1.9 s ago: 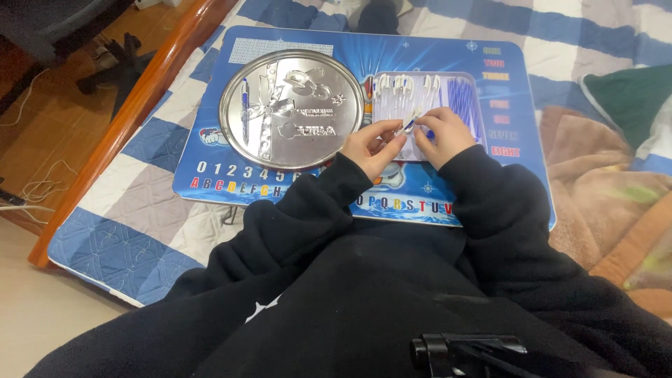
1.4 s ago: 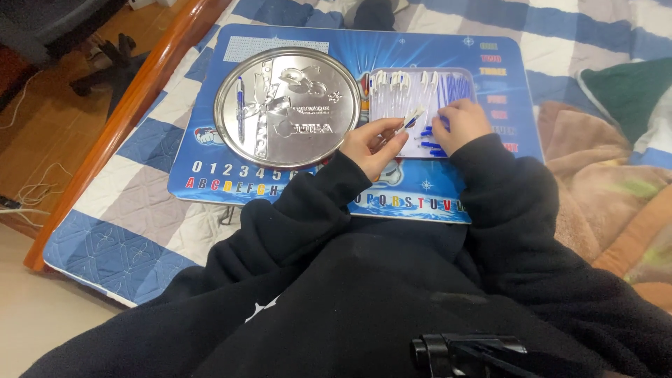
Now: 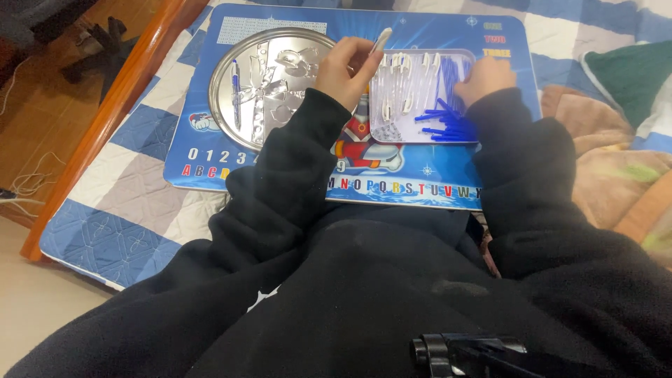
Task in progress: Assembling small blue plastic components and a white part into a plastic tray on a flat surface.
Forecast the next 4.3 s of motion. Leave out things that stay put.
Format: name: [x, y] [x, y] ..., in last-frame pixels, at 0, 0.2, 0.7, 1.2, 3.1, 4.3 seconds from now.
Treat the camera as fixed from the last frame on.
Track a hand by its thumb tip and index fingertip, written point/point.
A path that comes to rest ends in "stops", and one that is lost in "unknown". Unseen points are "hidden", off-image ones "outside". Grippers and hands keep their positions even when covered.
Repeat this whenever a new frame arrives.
clear pen barrel with white clip: [376, 47] [377, 49] [364, 73] [370, 85] [436, 332] hidden
left hand: [380, 54]/[377, 57] [380, 58]/[379, 47] [379, 71]/[389, 61] [390, 86]/[390, 83] [453, 367]/[534, 352] [361, 59]/[375, 39]
right hand: [455, 84]/[465, 97] [455, 84]/[463, 98] [428, 78]/[425, 81] [431, 74]/[427, 82] unknown

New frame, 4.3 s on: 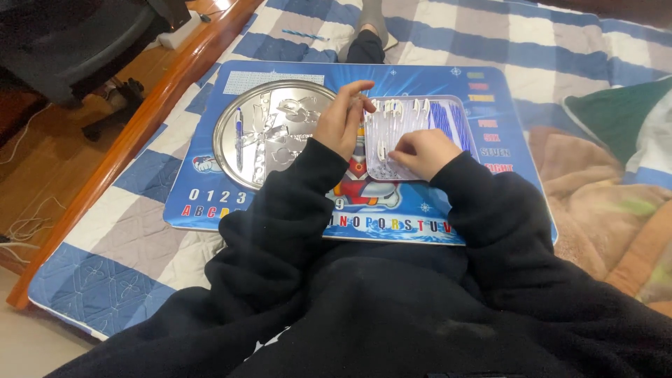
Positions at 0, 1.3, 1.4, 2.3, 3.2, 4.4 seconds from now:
clear pen barrel with white clip: hidden [365, 119] [364, 120] [376, 123] [370, 121] [378, 127]
blue pen grip tip: hidden hidden [449, 156] [398, 119] [397, 112] [392, 124]
left hand: [356, 103]/[369, 86] [377, 120]/[382, 112] [377, 122]/[382, 114] [391, 125]/[394, 115] [388, 118]/[389, 112] [394, 134]/[385, 119]
right hand: [391, 155]/[396, 154] [443, 161]/[442, 156] [445, 158]/[443, 153] [400, 114]/[403, 108] [411, 103]/[407, 99] [398, 127]/[391, 115]

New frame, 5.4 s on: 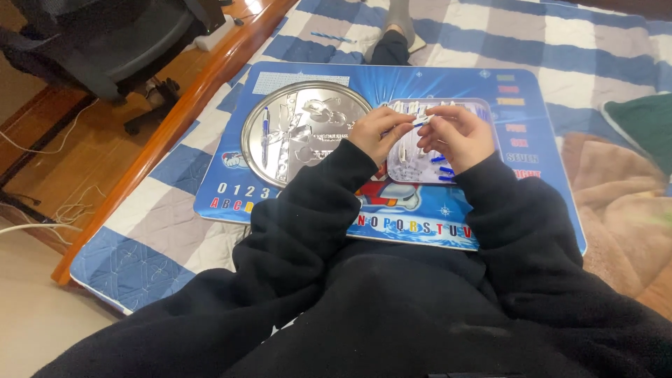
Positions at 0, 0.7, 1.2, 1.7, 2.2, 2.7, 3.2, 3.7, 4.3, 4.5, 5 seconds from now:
round metal tray: [310, 136] [310, 136] [310, 136] [310, 136] [310, 136] [310, 136] [310, 136] [306, 134] [311, 119] stops
rectangular plastic parts tray: [442, 140] [442, 140] [442, 140] [442, 140] [442, 140] [442, 140] [442, 140] [442, 140] [442, 140] [442, 136] [439, 115]
clear pen barrel with white clip: [414, 123] [419, 128] [420, 131] [361, 106] [265, 108] stops
left hand: [409, 125]/[414, 119] [411, 127]/[419, 122] [413, 129]/[419, 124] [353, 114]/[355, 105] [326, 110]/[320, 97] [409, 140]/[412, 130] [333, 138]/[327, 127] [318, 133]/[304, 121] [407, 178]/[402, 131] [414, 180]/[398, 135] [420, 155]/[398, 118]
right hand: [435, 119]/[427, 110] [450, 109]/[425, 116] [452, 109]/[426, 118] [468, 99]/[433, 99] [448, 112]/[437, 112] [427, 146]/[432, 139] [432, 143]/[436, 138] [440, 145]/[445, 138] [443, 146]/[448, 133] [449, 141]/[456, 126] [473, 119]/[482, 100]

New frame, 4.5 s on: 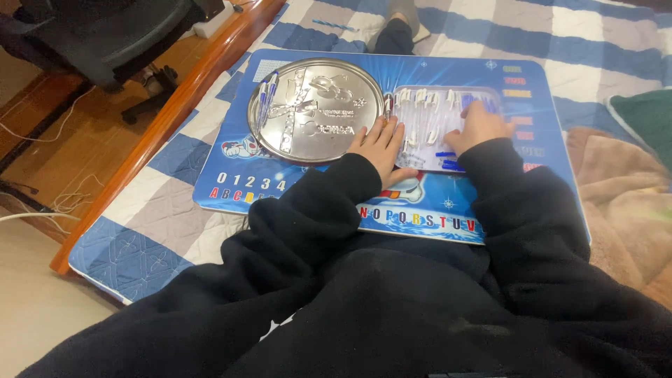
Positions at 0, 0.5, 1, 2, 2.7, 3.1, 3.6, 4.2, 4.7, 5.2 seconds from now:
rectangular plastic parts tray: [448, 128] [446, 106] stops
clear pen barrel with white clip: hidden [489, 74] [429, 75] [406, 93] [404, 97] [411, 109] [415, 113] [418, 119] [414, 108] [413, 105]
left hand: [419, 172]/[403, 127] [426, 148]/[404, 110] [432, 105]/[416, 65] [408, 99]/[411, 85] [403, 106]/[407, 91] [410, 114]/[413, 101] [414, 118]/[413, 109] [417, 124]/[416, 114] [413, 112]/[410, 108] [411, 111]/[409, 105]
right hand: [455, 133]/[462, 118] [480, 111]/[490, 91] [445, 104]/[442, 100] [423, 142]/[425, 139] [425, 129]/[433, 122] [455, 104]/[454, 98] [435, 114]/[435, 111] [436, 108]/[436, 108] [481, 124]/[486, 125] [478, 134]/[482, 134]

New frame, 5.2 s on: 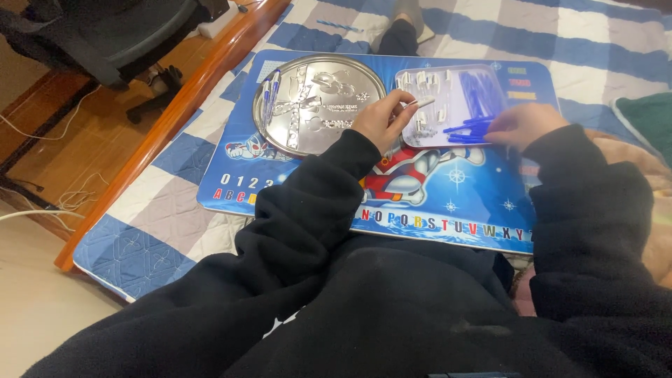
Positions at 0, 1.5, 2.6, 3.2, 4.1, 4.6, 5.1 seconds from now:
clear pen barrel with white clip: [416, 105] [415, 106] [405, 100] [405, 102] [405, 105] [405, 105] [400, 109]
blue plastic pen part: hidden hidden [477, 68] [475, 124] hidden hidden hidden
left hand: [414, 111]/[412, 105] [413, 111]/[412, 104] [411, 104]/[412, 94] [412, 107]/[413, 97] [412, 109]/[414, 100] [412, 108]/[414, 99] [409, 107]/[419, 92]
right hand: [482, 135]/[486, 135] [484, 94]/[488, 102] [467, 76]/[467, 64] [480, 129]/[477, 124] [472, 89]/[487, 97] [483, 81]/[495, 92] [517, 85]/[504, 77]

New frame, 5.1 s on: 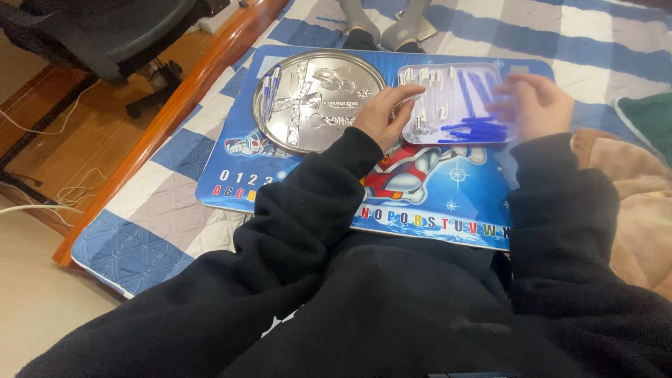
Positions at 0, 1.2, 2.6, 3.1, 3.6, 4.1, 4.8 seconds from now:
thin blue ink refill: hidden [469, 100] [453, 101] [461, 103] [451, 101] [426, 109] hidden
left hand: [411, 104]/[422, 89] [421, 118]/[425, 111] [418, 111]/[420, 106] [425, 115]/[432, 110] [421, 113]/[424, 104] [423, 115]/[424, 107] [419, 108]/[420, 102]
right hand: [521, 83]/[508, 75] [487, 88]/[491, 86] [513, 76]/[475, 90] [516, 75]/[493, 87] [501, 78]/[488, 86] [467, 95]/[460, 90] [417, 112]/[416, 107]

